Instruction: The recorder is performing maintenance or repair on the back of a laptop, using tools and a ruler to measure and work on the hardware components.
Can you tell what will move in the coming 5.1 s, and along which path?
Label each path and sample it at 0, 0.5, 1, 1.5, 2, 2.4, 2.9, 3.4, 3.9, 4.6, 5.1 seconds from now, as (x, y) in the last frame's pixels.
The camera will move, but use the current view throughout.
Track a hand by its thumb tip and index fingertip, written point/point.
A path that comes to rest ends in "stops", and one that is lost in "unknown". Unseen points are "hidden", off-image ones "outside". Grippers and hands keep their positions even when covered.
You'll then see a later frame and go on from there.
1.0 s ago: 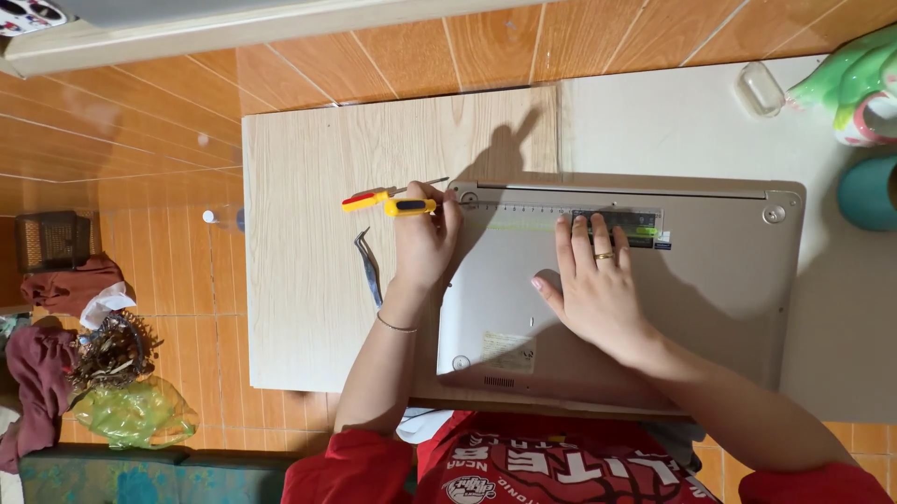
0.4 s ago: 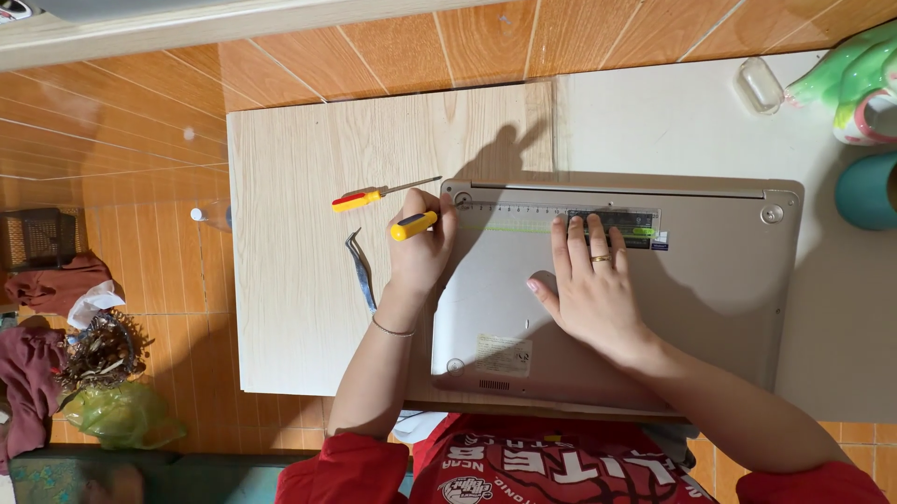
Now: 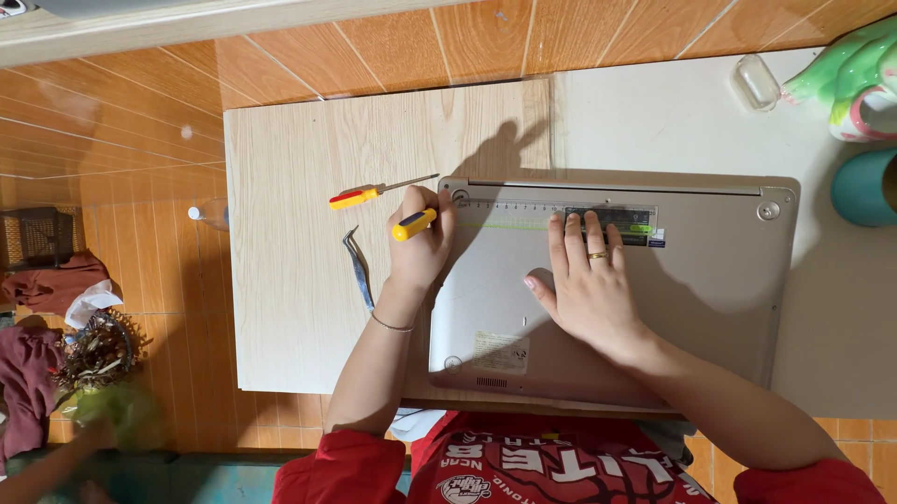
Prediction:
yellow and black screwdriver: (419, 221) (431, 224) (501, 194) (545, 198) (551, 206) (543, 198) (412, 262) (414, 269) (417, 249) stops
clear plastic ruler with green stripe: (553, 219) (552, 220) (551, 218) (556, 213) (555, 212) (557, 216) (554, 225) (543, 233) (549, 228) (689, 241) (685, 229)
left hand: (449, 194)/(434, 209) (455, 197)/(438, 210) (551, 192)/(528, 193) (580, 190)/(565, 192) (589, 197)/(566, 199) (583, 184)/(566, 189) (418, 254)/(424, 236) (408, 255)/(418, 235) (511, 276)/(506, 234) (627, 311)/(625, 256) (643, 305)/(642, 249)

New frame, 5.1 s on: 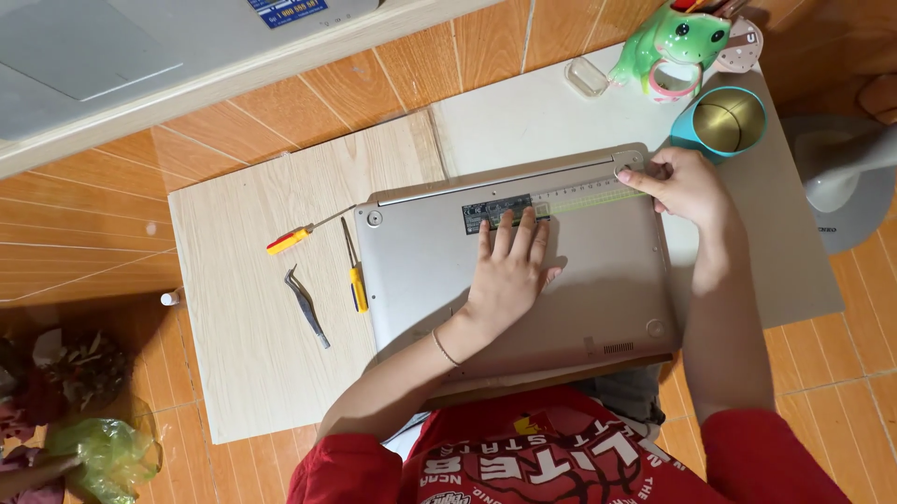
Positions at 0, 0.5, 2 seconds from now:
left hand: (556, 269)/(541, 221) (550, 271)/(522, 222) (550, 269)/(524, 220)

